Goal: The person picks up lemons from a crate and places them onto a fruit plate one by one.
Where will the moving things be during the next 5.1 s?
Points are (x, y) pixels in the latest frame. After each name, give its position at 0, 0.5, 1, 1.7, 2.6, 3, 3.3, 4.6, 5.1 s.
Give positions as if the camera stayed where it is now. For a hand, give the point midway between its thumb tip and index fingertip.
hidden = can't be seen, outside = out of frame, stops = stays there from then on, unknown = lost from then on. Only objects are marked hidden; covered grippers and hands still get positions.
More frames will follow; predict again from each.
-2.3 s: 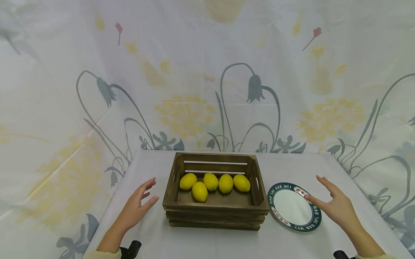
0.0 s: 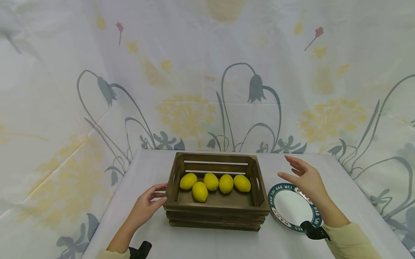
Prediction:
right hand: (284, 164) (274, 161) (265, 155) (253, 151) (239, 149) (233, 149) (228, 151) (209, 175) (204, 186)

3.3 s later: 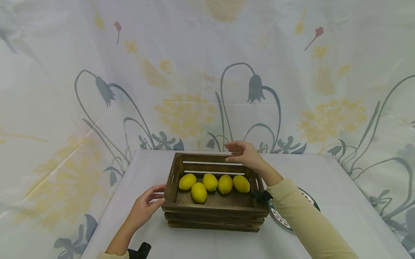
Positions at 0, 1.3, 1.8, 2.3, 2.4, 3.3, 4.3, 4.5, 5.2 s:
yellow lemon: (199, 192) (199, 192) (199, 192) (200, 193) (202, 194) (201, 194) (196, 176) (197, 174) (197, 163)
right hand: (227, 152) (208, 176) (203, 186) (202, 195) (203, 196) (203, 196) (197, 178) (198, 176) (200, 167)

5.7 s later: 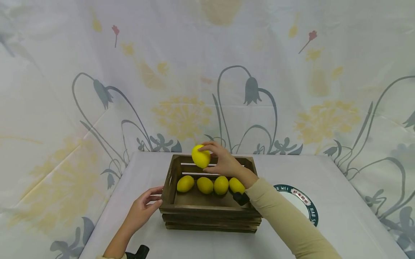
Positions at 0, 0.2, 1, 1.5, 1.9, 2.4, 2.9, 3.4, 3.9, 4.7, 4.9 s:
yellow lemon: (201, 156) (204, 153) (215, 150) (224, 150) (234, 153) (245, 158) (256, 164) (264, 168) (272, 174) (282, 183) (283, 183)
right hand: (203, 161) (206, 157) (218, 155) (227, 156) (237, 159) (248, 164) (258, 169) (266, 173) (273, 179) (282, 186) (283, 187)

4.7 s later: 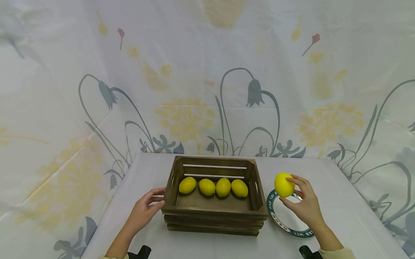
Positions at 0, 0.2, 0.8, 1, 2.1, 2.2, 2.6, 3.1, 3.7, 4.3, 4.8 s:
yellow lemon: (285, 185) (285, 186) (286, 188) (286, 189) (285, 194) (284, 194) (283, 195) (282, 197) (286, 197) stops
right hand: (285, 188) (285, 189) (286, 192) (285, 193) (286, 195) (285, 195) (284, 195) (284, 197) (287, 193) (290, 184) (288, 178)

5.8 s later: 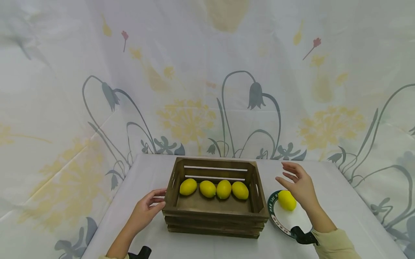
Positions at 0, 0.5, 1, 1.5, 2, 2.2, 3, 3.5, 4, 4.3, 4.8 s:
right hand: (280, 171) (275, 166) (269, 160) (262, 156) (254, 152) (251, 151) (237, 152) (225, 160) (218, 172) (216, 176) (213, 182)

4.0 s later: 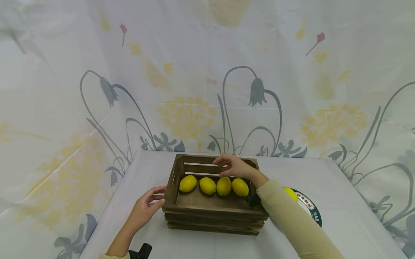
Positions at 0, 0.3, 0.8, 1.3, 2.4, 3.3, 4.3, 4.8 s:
yellow lemon: (207, 186) (207, 186) (207, 186) (207, 188) (200, 183) (198, 159) (236, 154) (253, 159)
right hand: (218, 169) (216, 174) (213, 180) (209, 189) (202, 183) (202, 161) (239, 157) (256, 161)

